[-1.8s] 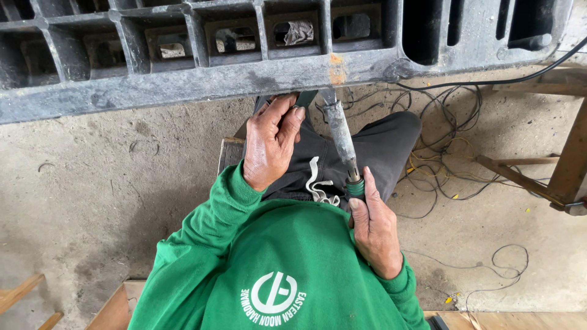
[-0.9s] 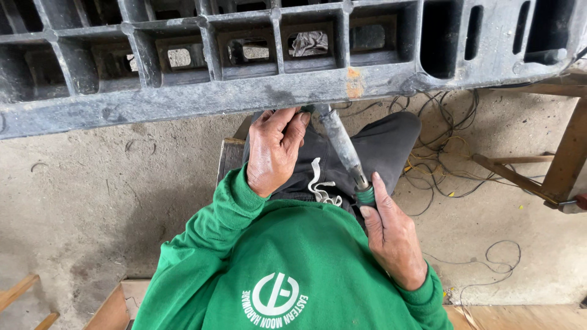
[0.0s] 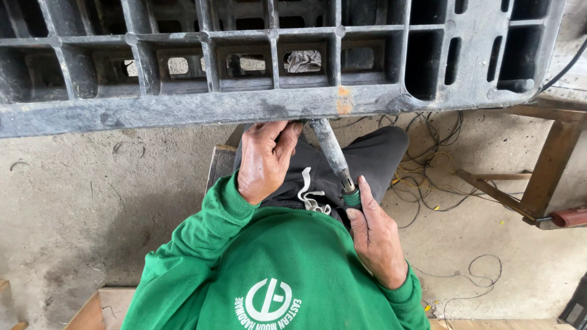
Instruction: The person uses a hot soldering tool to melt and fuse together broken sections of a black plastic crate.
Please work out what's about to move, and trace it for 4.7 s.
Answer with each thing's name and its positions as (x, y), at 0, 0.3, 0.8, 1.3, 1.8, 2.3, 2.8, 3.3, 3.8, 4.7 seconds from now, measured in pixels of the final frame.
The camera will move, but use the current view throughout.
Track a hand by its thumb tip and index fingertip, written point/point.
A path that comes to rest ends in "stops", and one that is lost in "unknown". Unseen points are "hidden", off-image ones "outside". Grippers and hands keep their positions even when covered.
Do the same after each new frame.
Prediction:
soldering iron with green and black handle: (343, 172) (346, 171) (349, 169) (348, 175) (351, 172) (352, 173) (353, 171) (356, 172) (353, 174) (352, 174)
right hand: (352, 210)/(362, 177) (353, 209)/(365, 177) (357, 207)/(369, 175) (357, 214)/(368, 182) (359, 210)/(371, 180) (358, 210)/(371, 180) (362, 209)/(371, 177) (367, 209)/(377, 176) (364, 212)/(374, 178) (361, 210)/(373, 177)

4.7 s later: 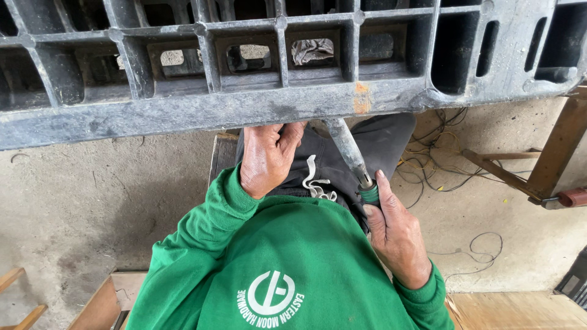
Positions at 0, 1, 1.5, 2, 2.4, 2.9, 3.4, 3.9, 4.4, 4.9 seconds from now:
soldering iron with green and black handle: (359, 169) (357, 173) (360, 170) (361, 168) (355, 170) (361, 166) (367, 165) (366, 164) (368, 159) (364, 157)
left hand: (301, 118)/(308, 112) (304, 118)/(307, 113) (303, 121)/(306, 118) (301, 121)/(304, 120) (304, 120)/(305, 121) (305, 120)/(307, 125) (309, 124)/(310, 123) (309, 121)/(312, 121) (310, 122)/(314, 112) (312, 127)/(300, 121)
right hand: (368, 206)/(381, 172) (366, 210)/(379, 177) (367, 206)/(382, 174) (366, 201)/(381, 170) (361, 205)/(373, 174) (366, 198)/(380, 169) (374, 199)/(383, 168) (371, 197)/(384, 166) (374, 195)/(387, 164) (371, 189)/(383, 159)

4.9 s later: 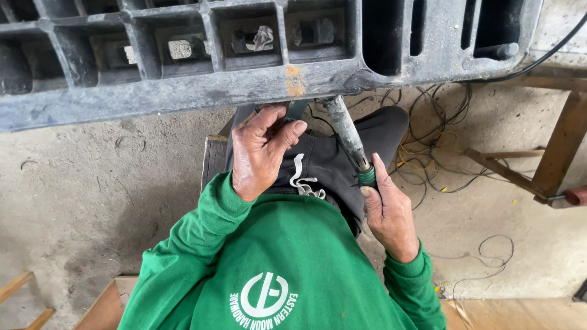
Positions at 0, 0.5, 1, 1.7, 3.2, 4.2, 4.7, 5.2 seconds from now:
soldering iron with green and black handle: (358, 154) (365, 153) (365, 151) (365, 165) (348, 171) (347, 165) (348, 169) (350, 168)
left hand: (301, 125)/(290, 120) (292, 122)/(292, 112) (291, 120)/(292, 116) (297, 116)/(296, 105) (292, 114)/(297, 114) (289, 112)/(293, 110) (291, 111)/(295, 112) (292, 112)/(296, 116)
right hand: (366, 186)/(377, 155) (371, 182)/(389, 156) (368, 179)/(386, 152) (361, 199)/(362, 177) (351, 202)/(366, 182) (352, 194)/(376, 167) (354, 199)/(368, 177) (354, 196)/(371, 174)

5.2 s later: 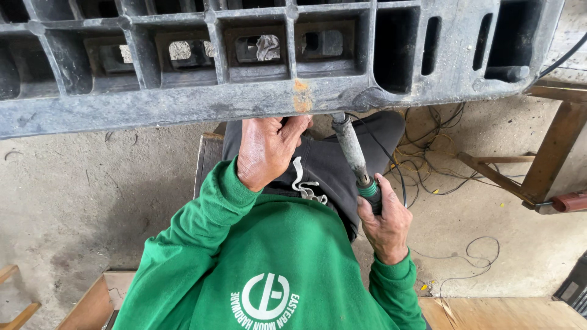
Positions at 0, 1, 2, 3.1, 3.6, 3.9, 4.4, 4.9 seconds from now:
soldering iron with green and black handle: (359, 168) (365, 165) (363, 168) (368, 164) (361, 170) (357, 175) (355, 173) (354, 180)
left hand: (308, 110)/(311, 114) (310, 114)/(313, 110) (310, 113)/(312, 113) (308, 116)/(309, 117) (310, 113)/(312, 114) (312, 109)/(314, 110) (308, 111)/(311, 113) (311, 124)/(314, 118)
right hand: (361, 196)/(379, 174) (364, 189)/(389, 166) (366, 194)/(384, 171) (367, 186)/(390, 163) (365, 195)/(379, 172) (356, 204)/(370, 185) (357, 202)/(370, 181) (355, 210)/(373, 187)

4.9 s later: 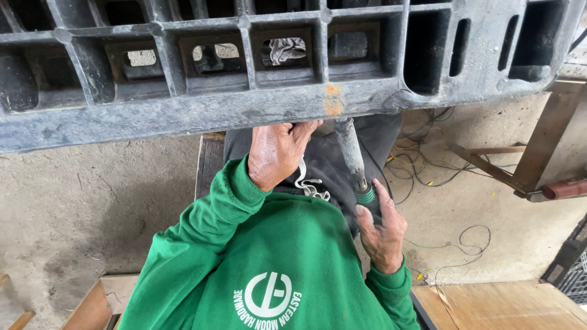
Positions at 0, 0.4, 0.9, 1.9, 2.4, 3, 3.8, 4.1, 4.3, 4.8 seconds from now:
left hand: (318, 118)/(321, 112) (313, 125)/(319, 111) (318, 122)/(318, 115) (311, 132)/(314, 110) (310, 131)/(316, 112) (310, 131)/(316, 109) (302, 125)/(317, 106) (307, 129)/(319, 107) (304, 131)/(316, 110) (302, 132)/(314, 109)
right hand: (359, 204)/(377, 181) (361, 219)/(387, 189) (362, 212)/(384, 183) (365, 217)/(392, 190) (366, 216)/(391, 186) (366, 214)/(389, 185) (367, 217)/(391, 192) (366, 216)/(390, 189) (364, 216)/(392, 188) (371, 212)/(394, 183)

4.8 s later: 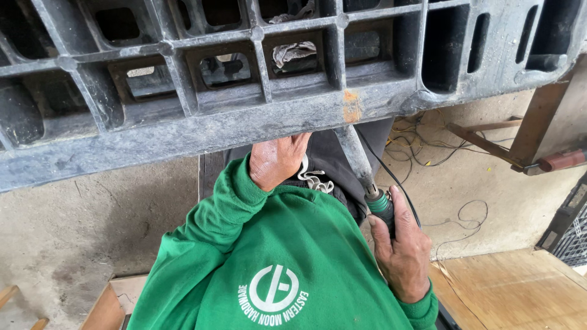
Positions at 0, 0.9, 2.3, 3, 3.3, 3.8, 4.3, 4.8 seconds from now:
soldering iron with green and black handle: (368, 181) (370, 177) (373, 180) (392, 167) (401, 163) (385, 169) (390, 171) (390, 173)
right hand: (373, 216)/(397, 186) (379, 213)/(399, 183) (382, 223)/(391, 185) (410, 209)/(416, 170) (422, 205)/(426, 163) (398, 208)/(409, 173) (405, 209)/(413, 175) (405, 211)/(413, 177)

